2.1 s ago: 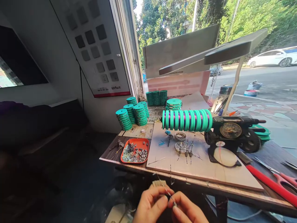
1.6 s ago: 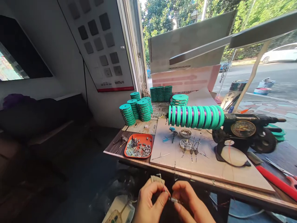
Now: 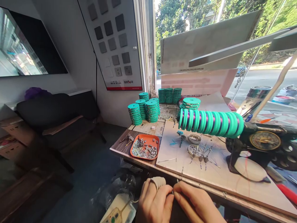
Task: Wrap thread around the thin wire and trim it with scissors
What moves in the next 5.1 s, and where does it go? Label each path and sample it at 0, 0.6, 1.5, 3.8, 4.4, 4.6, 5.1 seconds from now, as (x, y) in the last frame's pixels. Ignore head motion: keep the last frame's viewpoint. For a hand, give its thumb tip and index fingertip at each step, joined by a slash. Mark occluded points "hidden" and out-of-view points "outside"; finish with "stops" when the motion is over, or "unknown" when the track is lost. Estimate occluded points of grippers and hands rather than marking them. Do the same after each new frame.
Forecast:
thin beaded wire rig with gray sinker: (173, 191) (174, 190) (175, 191) (191, 210) (190, 216) (191, 212) (186, 215)
left hand: (169, 193)/(171, 190) (165, 189)/(172, 196) (169, 189)/(171, 198) (188, 203)/(193, 209) (191, 211)/(191, 214) (192, 212)/(192, 218) (189, 208)/(197, 216)
right hand: (174, 194)/(173, 204) (173, 193)/(175, 205) (173, 195)/(178, 206) (191, 213)/(193, 190) (196, 205)/(191, 196) (188, 195)/(188, 201) (187, 191)/(188, 198)

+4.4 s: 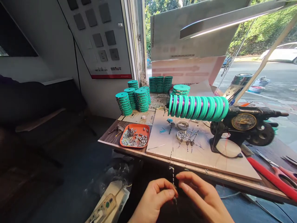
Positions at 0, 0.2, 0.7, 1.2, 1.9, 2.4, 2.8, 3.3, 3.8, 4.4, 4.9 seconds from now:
thin beaded wire rig with gray sinker: (175, 197) (176, 193) (172, 196) (171, 200) (172, 200) (173, 201) (171, 200) (170, 178) (166, 194) stops
left hand: (176, 192)/(176, 194) (177, 193)/(176, 198) (174, 190)/(181, 196) (173, 192)/(182, 204) (175, 207)/(176, 218) unknown
right hand: (181, 186)/(177, 179) (173, 179)/(174, 184) (173, 175)/(174, 181) (172, 191)/(171, 194) (171, 189)/(172, 196) (172, 188)/(172, 196) (172, 193)/(170, 194) (182, 178)/(179, 170) (170, 144)/(170, 146) (171, 142)/(172, 148) (169, 169)/(165, 163)

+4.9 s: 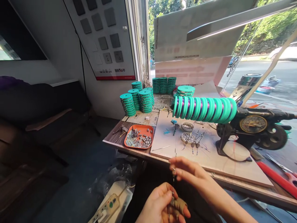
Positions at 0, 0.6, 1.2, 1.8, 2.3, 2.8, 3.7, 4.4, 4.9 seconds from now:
thin beaded wire rig with gray sinker: (173, 193) (175, 195) (172, 188) (174, 191) (174, 195) (176, 193) (174, 191) (176, 189) (178, 191)
left hand: (174, 188)/(176, 196) (176, 187)/(181, 192) (170, 176)/(176, 183) (175, 177)/(176, 190) (175, 181)/(179, 191) (177, 183)/(183, 189) (173, 176)/(178, 182) (179, 173)/(177, 184) (179, 180)/(180, 187)
right hand: (175, 170)/(171, 163) (173, 186)/(174, 190) (173, 142)/(173, 148) (175, 145)/(177, 152) (176, 143)/(177, 150) (172, 186)/(176, 190) (175, 142)/(176, 146) (176, 142)/(177, 149) (178, 142)/(178, 148)

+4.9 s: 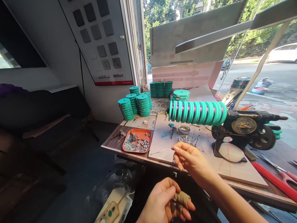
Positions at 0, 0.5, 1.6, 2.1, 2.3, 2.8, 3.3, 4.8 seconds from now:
thin beaded wire rig with gray sinker: (176, 195) (177, 191) (177, 204) (174, 203) (173, 202) (174, 200) (171, 170) (171, 174)
left hand: (176, 184)/(178, 191) (179, 185)/(179, 191) (172, 174)/(181, 182) (176, 182)/(182, 189) (177, 181)/(182, 187) (177, 185)/(181, 187) (179, 182)/(177, 170) (172, 172)/(175, 186)
right hand: (174, 147)/(174, 152) (175, 156)/(171, 160) (175, 150)/(174, 154) (174, 181)/(176, 186) (171, 180)/(176, 186) (172, 175)/(171, 182) (173, 135)/(173, 139) (170, 139)/(175, 146)

